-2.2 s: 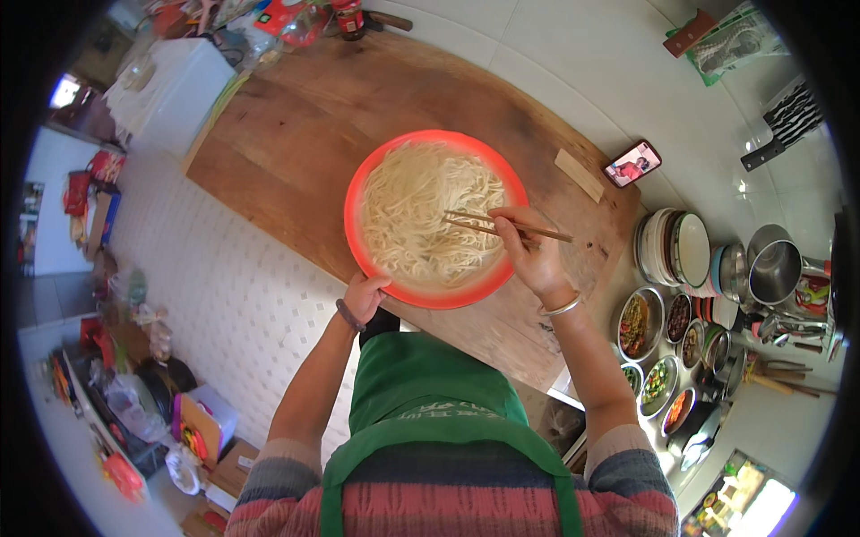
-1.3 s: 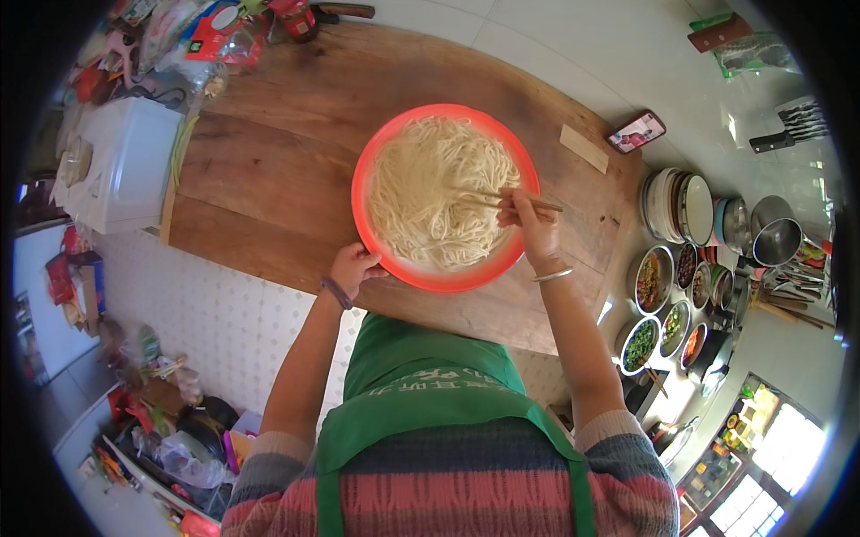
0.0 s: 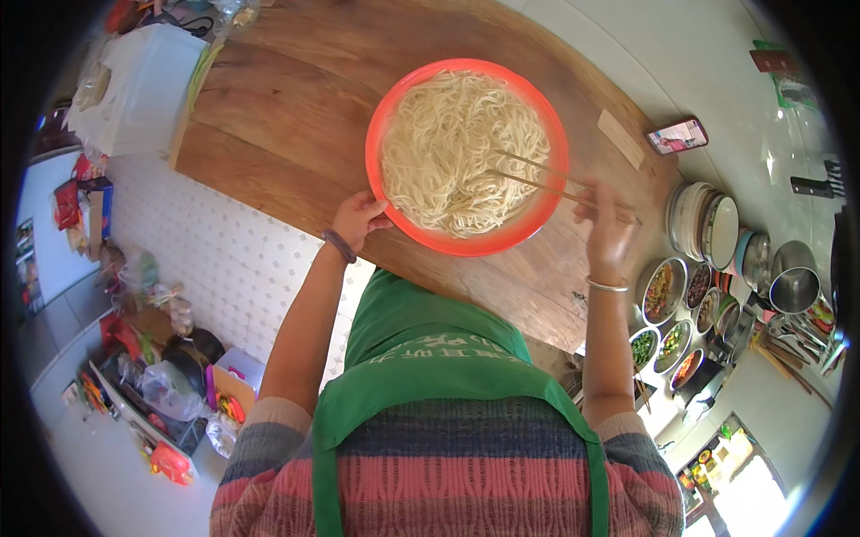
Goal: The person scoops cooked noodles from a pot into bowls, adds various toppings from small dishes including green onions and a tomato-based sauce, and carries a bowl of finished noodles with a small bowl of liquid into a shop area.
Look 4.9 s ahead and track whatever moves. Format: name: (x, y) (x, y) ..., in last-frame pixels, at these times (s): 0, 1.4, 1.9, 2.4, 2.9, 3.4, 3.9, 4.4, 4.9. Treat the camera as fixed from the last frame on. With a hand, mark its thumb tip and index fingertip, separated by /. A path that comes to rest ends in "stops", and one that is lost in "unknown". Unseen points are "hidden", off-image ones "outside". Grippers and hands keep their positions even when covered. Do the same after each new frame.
pair of long wooden chopsticks: (562, 184) (584, 209) (490, 189) (529, 203) (561, 163) (531, 132) (523, 154) (571, 171) (545, 173)
right hand: (590, 186)/(574, 184) (620, 201)/(605, 201) (539, 171)/(522, 173) (566, 185)/(548, 185) (604, 160)/(587, 160) (577, 128)/(560, 128) (575, 134)/(557, 137) (617, 163)/(600, 161) (589, 175)/(571, 174)

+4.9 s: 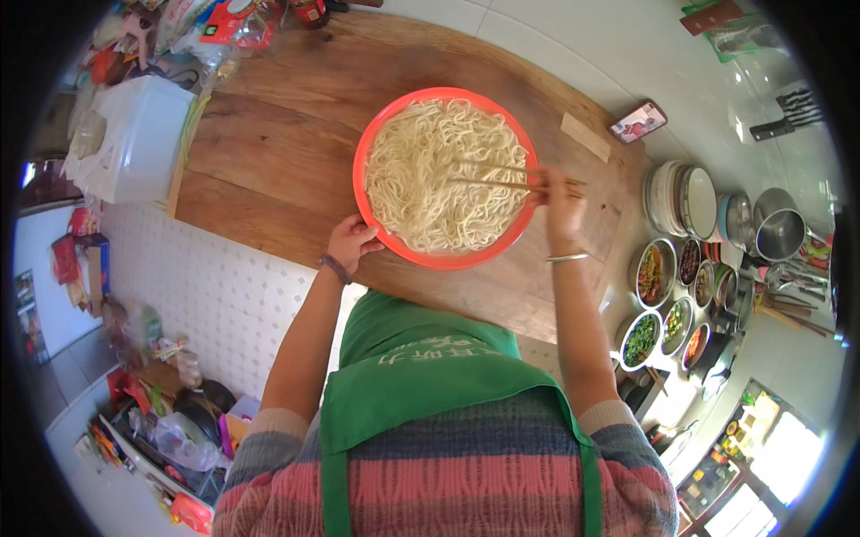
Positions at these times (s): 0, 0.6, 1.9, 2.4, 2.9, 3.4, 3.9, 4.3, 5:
pair of long wooden chopsticks: (516, 179) (520, 227) (533, 255) (581, 436) (632, 500) (550, 522) (495, 529) outside (572, 521)
small steel bowl: hidden hidden hidden hidden hidden outside outside outside (610, 491)
round red tray of noodles: (445, 177) (442, 178) (444, 182) (486, 212) stops
left hand: (374, 225)/(375, 217) (380, 222)/(381, 214) (362, 209)/(360, 204) (489, 316)/(495, 316) (627, 419)/(627, 419) (618, 454)/(617, 452) (585, 486)/(585, 483) (578, 497)/(578, 494) (601, 483)/(604, 471)
right hand: (556, 172)/(540, 175) (553, 227)/(536, 226) (555, 254)/(545, 246) (592, 453)/(586, 443) (620, 522)/(624, 513) outside outside outside (589, 494)/(584, 494)

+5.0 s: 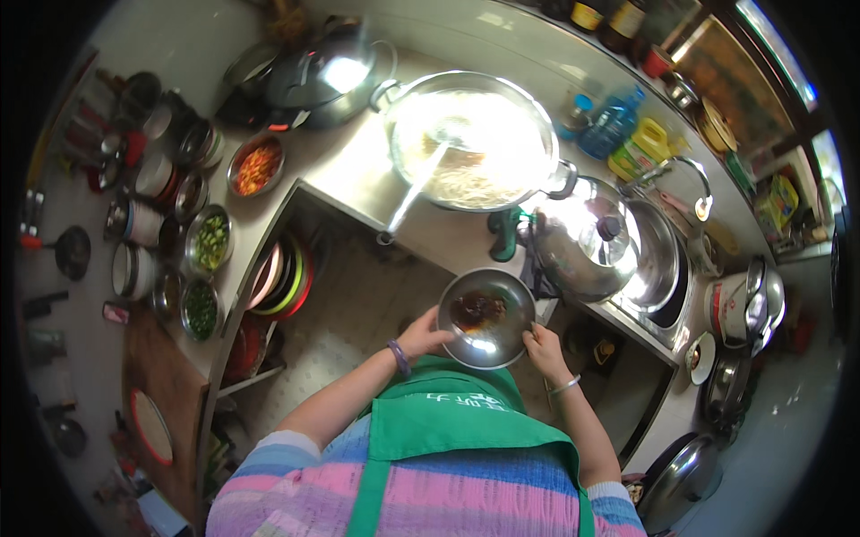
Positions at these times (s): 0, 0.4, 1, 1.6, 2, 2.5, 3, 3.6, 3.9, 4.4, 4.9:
pair of long wooden chopsticks: (601, 368) (552, 251) (592, 174) (511, 158) (539, 158) (497, 129) (496, 91) (558, 118) (539, 127) (496, 108) (503, 148)
small steel bowl: (485, 318) (362, 238) (367, 174) (362, 160) stops
steel slotted skimmer: (426, 175) (426, 175) (426, 175) (429, 151) (410, 131) (428, 160) (417, 139) (422, 143) (425, 148) (419, 152) (414, 143)
portion of cooked noodles: hidden hidden hidden hidden hidden (444, 131) (441, 97) (452, 109) (456, 113) (446, 110) (444, 107)
left hand: (456, 336)/(455, 310) (351, 266)/(352, 256) (359, 198)/(359, 200) (411, 206)/(405, 204) (383, 191)/(395, 200) (413, 216)/(422, 223) (390, 209)/(409, 214) (386, 216)/(405, 221) (383, 225)/(404, 231) (383, 224)/(403, 228) (368, 217)/(389, 219)
right hand: (527, 334)/(528, 340) (564, 254)/(561, 253) (633, 175)/(625, 191) (523, 154)/(520, 155) (558, 140)/(546, 145) (522, 116)/(507, 124) (519, 72)/(504, 84) (584, 106)/(571, 103) (558, 112)/(545, 111) (549, 81)/(533, 92) (542, 106)/(535, 115)

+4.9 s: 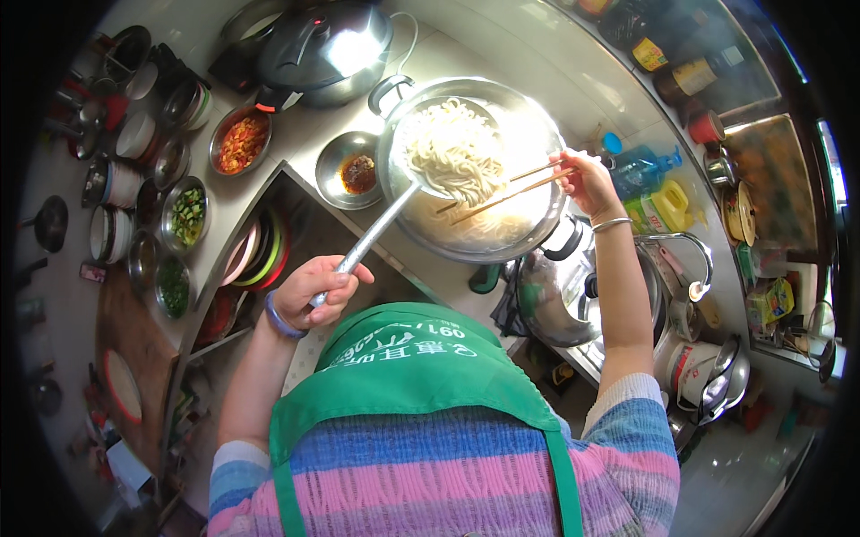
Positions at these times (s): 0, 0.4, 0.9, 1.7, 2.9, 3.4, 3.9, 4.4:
pair of long wooden chopsticks: (511, 188) (507, 161) (537, 111) (650, 105) (589, 126) (541, 167) (606, 152) (614, 118)
steel slotted skimmer: (407, 197) (405, 198) (413, 210) (416, 129) (419, 157) (419, 199) (433, 172) (429, 144)
portion of cooked noodles: (454, 150) (444, 149) (454, 161) (496, 62) (486, 85) (461, 148) (504, 96) (503, 61)
left hand: (344, 276)/(366, 280) (351, 275)/(371, 278) (356, 285)/(377, 288) (318, 236)/(359, 247) (336, 252)/(372, 261) (361, 277)/(382, 282) (350, 277)/(374, 282) (333, 280)/(361, 282)
right hand: (568, 152)/(558, 159) (564, 136)/(556, 138) (598, 76)/(575, 85) (747, 170)/(728, 146) (685, 161)/(663, 146) (604, 165)/(587, 164) (658, 154)/(636, 146) (688, 154)/(664, 137)

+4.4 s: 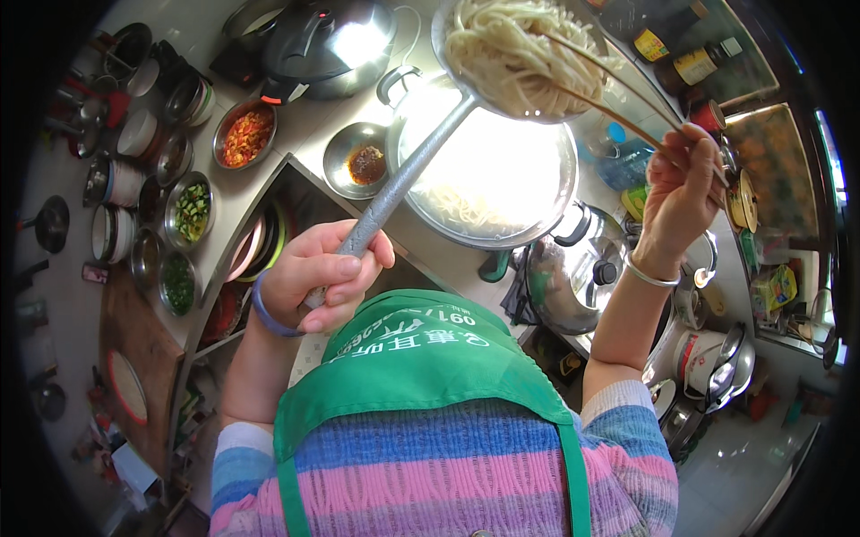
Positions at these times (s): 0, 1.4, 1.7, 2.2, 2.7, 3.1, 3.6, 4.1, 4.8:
pair of long wooden chopsticks: (629, 105) (351, 128) (367, 137) (384, 119) (585, 142) (535, 143) (586, 185) (547, 164) (522, 156)
steel slotted skimmer: (446, 129) (308, 206) (317, 206) (307, 198) (295, 175) (360, 145) (401, 147) (412, 169) (402, 156)
portion of cooked noodles: (521, 48) (321, 153) (349, 162) (358, 164) stops
left hand: (356, 261)/(386, 263) (307, 274)/(315, 272) (322, 269)/(326, 271) (311, 278)/(313, 276) (280, 276)/(290, 272) (341, 235)/(347, 235) (379, 211)/(381, 207) (385, 226)/(389, 228) (380, 244)/(384, 235)
right hand: (700, 140)/(677, 124) (364, 99)/(362, 107) (377, 116)/(377, 119) (409, 83)/(405, 91) (610, 123)/(598, 124) (551, 128)/(538, 132) (606, 166)/(594, 170) (569, 152)/(554, 156) (575, 164)/(570, 166)

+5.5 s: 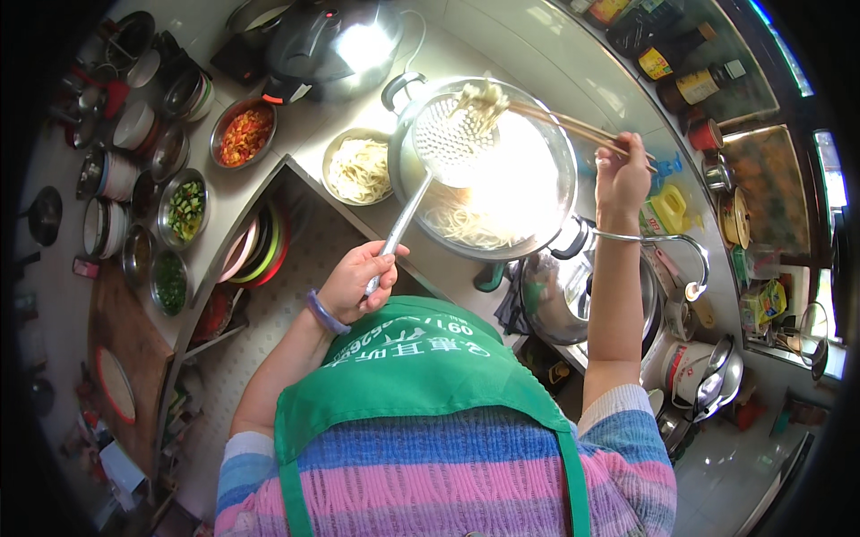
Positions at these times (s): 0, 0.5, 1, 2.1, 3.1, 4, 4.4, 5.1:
pair of long wooden chopsticks: (571, 126) (594, 142) (575, 155) (608, 146) (517, 148) (171, 284) (110, 284) (88, 299)
small steel bowl: (359, 168) (359, 168) (359, 168) (359, 168) (337, 186) (157, 320) (127, 319) (102, 329)
steel slotted skimmer: (423, 188) (413, 181) (392, 177) (417, 179) (454, 217) hidden hidden hidden
portion of cooked noodles: (360, 169) (360, 169) (360, 169) (360, 169) (339, 189) (165, 317) (135, 315) (108, 328)
left hand: (389, 256)/(405, 254) (363, 256)/(390, 255) (348, 254)/(372, 250) (386, 254)/(383, 234) (336, 227)/(343, 206) (179, 349)/(171, 325) (150, 344)/(145, 327) (119, 346)/(119, 335)
right hand: (633, 136)/(621, 137) (664, 159)/(646, 155) (635, 168)/(620, 164) (671, 190)/(658, 180) (604, 138)/(579, 136) (156, 254)/(169, 264) (89, 247)/(102, 260) (71, 276)/(81, 284)

